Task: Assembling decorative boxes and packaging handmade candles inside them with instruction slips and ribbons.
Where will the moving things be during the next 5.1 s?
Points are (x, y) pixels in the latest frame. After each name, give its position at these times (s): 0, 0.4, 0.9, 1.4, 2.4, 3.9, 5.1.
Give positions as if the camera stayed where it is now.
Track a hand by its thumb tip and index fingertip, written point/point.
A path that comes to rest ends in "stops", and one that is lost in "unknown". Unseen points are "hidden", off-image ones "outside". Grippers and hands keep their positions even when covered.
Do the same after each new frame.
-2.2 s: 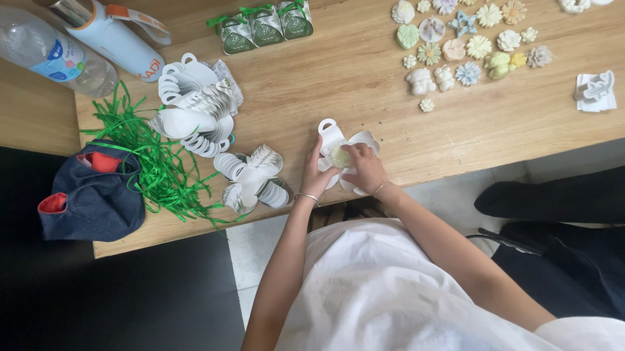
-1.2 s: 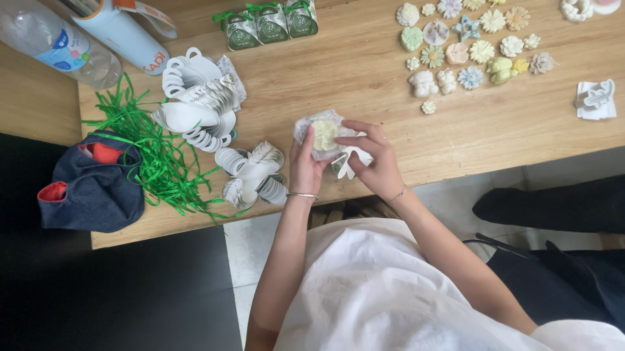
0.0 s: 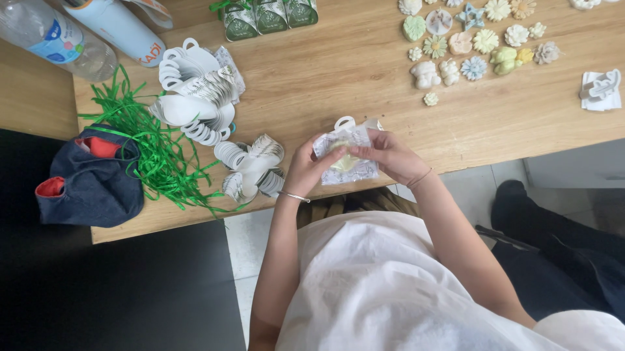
pale yellow-green flower candle: (343, 156) (342, 159) (333, 142) (340, 147) (359, 131) (352, 142) (358, 129)
printed instruction slip: (347, 156) (343, 161) (336, 139) (341, 145) (307, 176) (335, 201) (342, 193)
left hand: (343, 150)/(340, 139) (345, 155)/(334, 144) (329, 136)/(317, 131) (335, 135)/(326, 139) (299, 145)/(313, 146) (372, 156)/(347, 129) (366, 148)/(337, 105)
right hand: (356, 149)/(344, 140) (360, 161)/(356, 144) (383, 127)/(379, 124) (354, 148)/(351, 141) (376, 133)/(367, 115) (362, 132)/(358, 124) (381, 126)/(361, 107)

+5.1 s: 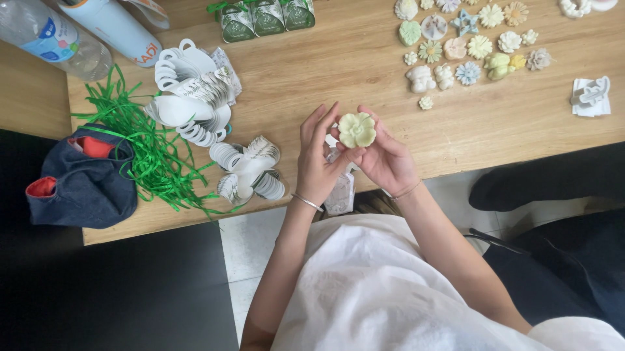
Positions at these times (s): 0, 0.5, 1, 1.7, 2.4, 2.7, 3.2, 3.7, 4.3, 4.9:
pale yellow-green flower candle: (356, 130) (358, 128) (354, 112) (322, 117) (344, 131) (351, 132) (356, 139) (426, 118) (455, 103) (458, 101)
printed instruction slip: (340, 193) (342, 190) (350, 193) (340, 183) (329, 188) (329, 184) (341, 168) (330, 187) (328, 172) (342, 126)
left hand: (364, 149)/(336, 105) (348, 134)/(335, 125) (361, 140)/(336, 110) (345, 132)/(311, 97) (350, 149)/(338, 103) (345, 149)/(350, 105) (339, 135)/(351, 101) (339, 143)/(330, 133) (317, 156)/(306, 144) (325, 132)/(320, 139)
right hand: (379, 127)/(359, 108) (374, 129)/(358, 115) (370, 128)/(376, 101) (356, 150)/(365, 121) (363, 145)/(363, 112) (363, 151)/(360, 121) (365, 149)/(375, 134) (442, 117)/(438, 114) (468, 99)/(466, 105) (379, 133)/(367, 123)

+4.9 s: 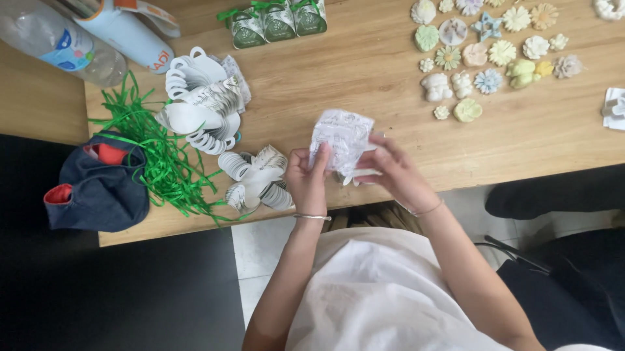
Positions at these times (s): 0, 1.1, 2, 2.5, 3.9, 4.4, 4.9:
printed instruction slip: (341, 140) (298, 200) (265, 99) (220, 72) (214, 62) (202, 53) hidden
unfolded white leaf-print box: (350, 170) (350, 170) (350, 170) (350, 170) (350, 170) (350, 170) (357, 149)
left hand: (323, 147)/(318, 153) (296, 159)/(286, 149) (221, 86)/(156, 101) (193, 75)/(186, 85) (187, 65)/(181, 65) (221, 85)/(194, 79) (209, 121)/(177, 108)
right hand: (378, 149)/(366, 137) (306, 173)/(311, 139) (305, 79)/(306, 64) (242, 61)/(243, 60) (224, 63)/(237, 44) (253, 67)/(257, 51) (366, 127)/(378, 118)

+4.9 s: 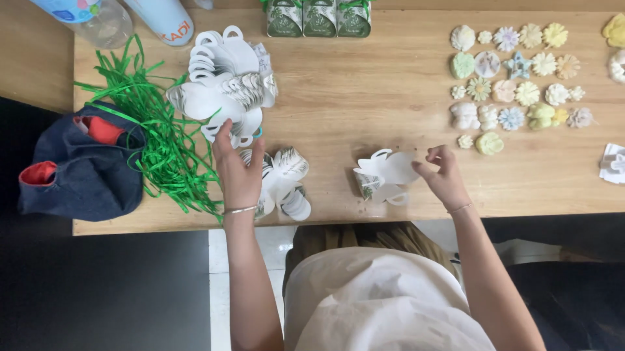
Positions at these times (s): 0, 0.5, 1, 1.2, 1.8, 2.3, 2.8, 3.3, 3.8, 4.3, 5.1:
unfolded white leaf-print box: (384, 175) (380, 177) (290, 194) (284, 188) (282, 191) (290, 194) (281, 189) (288, 185) (278, 186) (279, 189) (302, 176)
left hand: (262, 141)/(228, 121) (290, 220)/(285, 203) (292, 224)/(278, 204) (287, 231)/(266, 206) (283, 227)/(258, 204) (304, 208)/(265, 189) (312, 213)/(259, 197) (307, 216)/(264, 201) (296, 217)/(264, 201) (295, 224)/(290, 212) (303, 213)/(300, 202)
right hand: (414, 165)/(428, 158) (427, 177)/(426, 167) (302, 192)/(294, 182) (314, 184)/(302, 175) (312, 184)/(308, 182) (307, 182)/(298, 176) (288, 173)/(277, 171) (305, 194)/(299, 179) (297, 171)/(294, 165) (297, 180)/(295, 167) (393, 132)/(391, 109)

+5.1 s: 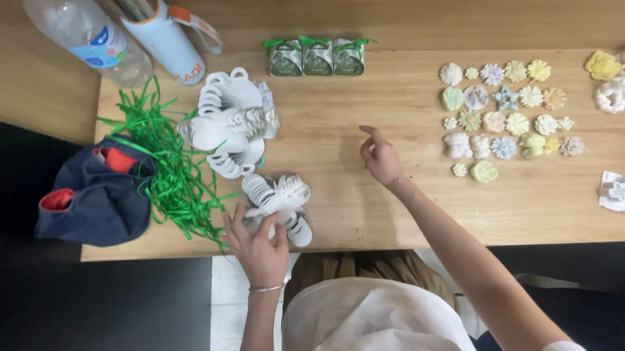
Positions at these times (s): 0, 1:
green gift box with ribbon: (349, 58) (354, 92)
left hand: (280, 226)/(277, 216) (301, 174)/(302, 169)
right hand: (364, 148)/(361, 129) (373, 96)/(365, 82)

